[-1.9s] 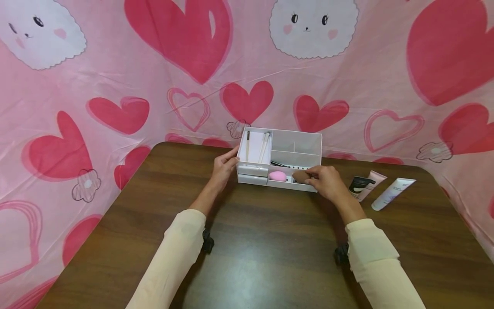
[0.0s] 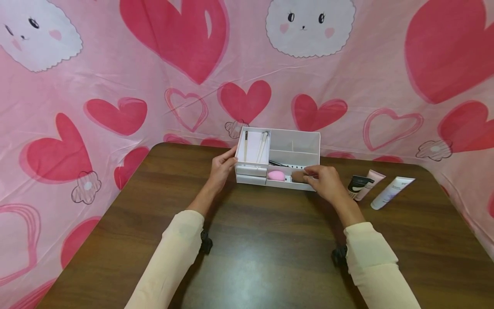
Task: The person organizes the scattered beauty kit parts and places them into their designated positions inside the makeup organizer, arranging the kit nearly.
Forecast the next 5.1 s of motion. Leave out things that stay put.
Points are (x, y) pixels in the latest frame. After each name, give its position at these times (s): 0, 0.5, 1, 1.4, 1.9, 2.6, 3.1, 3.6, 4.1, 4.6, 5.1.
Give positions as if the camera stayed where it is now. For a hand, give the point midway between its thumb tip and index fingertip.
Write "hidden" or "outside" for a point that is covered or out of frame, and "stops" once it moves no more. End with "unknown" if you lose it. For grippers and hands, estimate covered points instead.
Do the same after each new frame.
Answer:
white cream tube: (391, 192) (391, 192) (391, 192) (391, 192) (391, 192) (387, 194) (388, 193) (393, 184) (407, 171) (407, 148) (368, 138)
right hand: (306, 174) (300, 178) (317, 178) (363, 166) (410, 164) (404, 183) (407, 182) (415, 171) (430, 152) (434, 123) (391, 113)

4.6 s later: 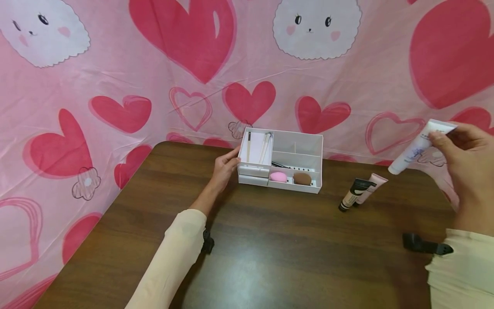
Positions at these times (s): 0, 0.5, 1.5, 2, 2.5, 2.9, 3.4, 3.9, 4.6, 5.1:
white cream tube: (417, 148) (380, 136) (307, 127) (289, 131) (284, 139) stops
right hand: (438, 127) (396, 116) (313, 111) (295, 117) (287, 128) (285, 133) (287, 134) (288, 132) (307, 122) (321, 133)

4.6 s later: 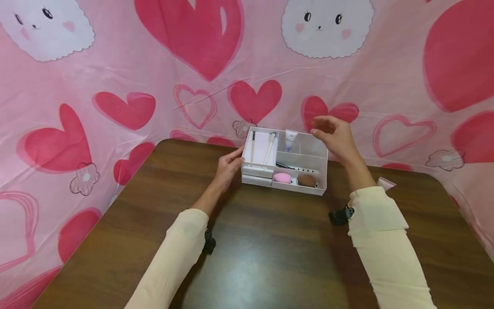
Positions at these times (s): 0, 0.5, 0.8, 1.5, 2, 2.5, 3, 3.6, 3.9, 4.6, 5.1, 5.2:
pink cosmetic tube: (384, 185) (384, 185) (384, 185) (384, 185) (380, 195) (381, 193) (383, 192) (392, 184) (396, 174) (372, 145) (351, 137) (347, 135)
right hand: (314, 123) (328, 134) (353, 145) (402, 170) (388, 184) (390, 184) (395, 182) (408, 171) (411, 160) (383, 130) (362, 122) (357, 120)

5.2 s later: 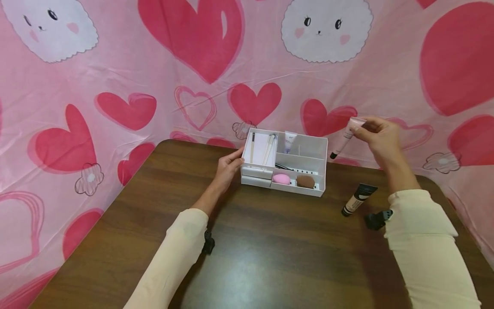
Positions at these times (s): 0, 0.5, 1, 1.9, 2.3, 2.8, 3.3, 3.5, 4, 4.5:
pink cosmetic tube: (346, 137) (320, 134) (309, 140) (307, 146) stops
right hand: (355, 123) (327, 120) (315, 128) (309, 139) (309, 137) (310, 137) (315, 131) (319, 123) (348, 142) (376, 183)

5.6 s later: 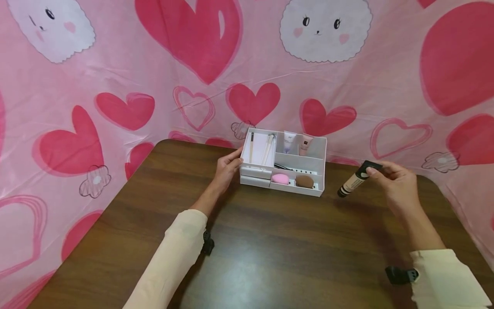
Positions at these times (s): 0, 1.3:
black and beige foundation tube: (357, 179) (324, 145)
right hand: (372, 167) (329, 135)

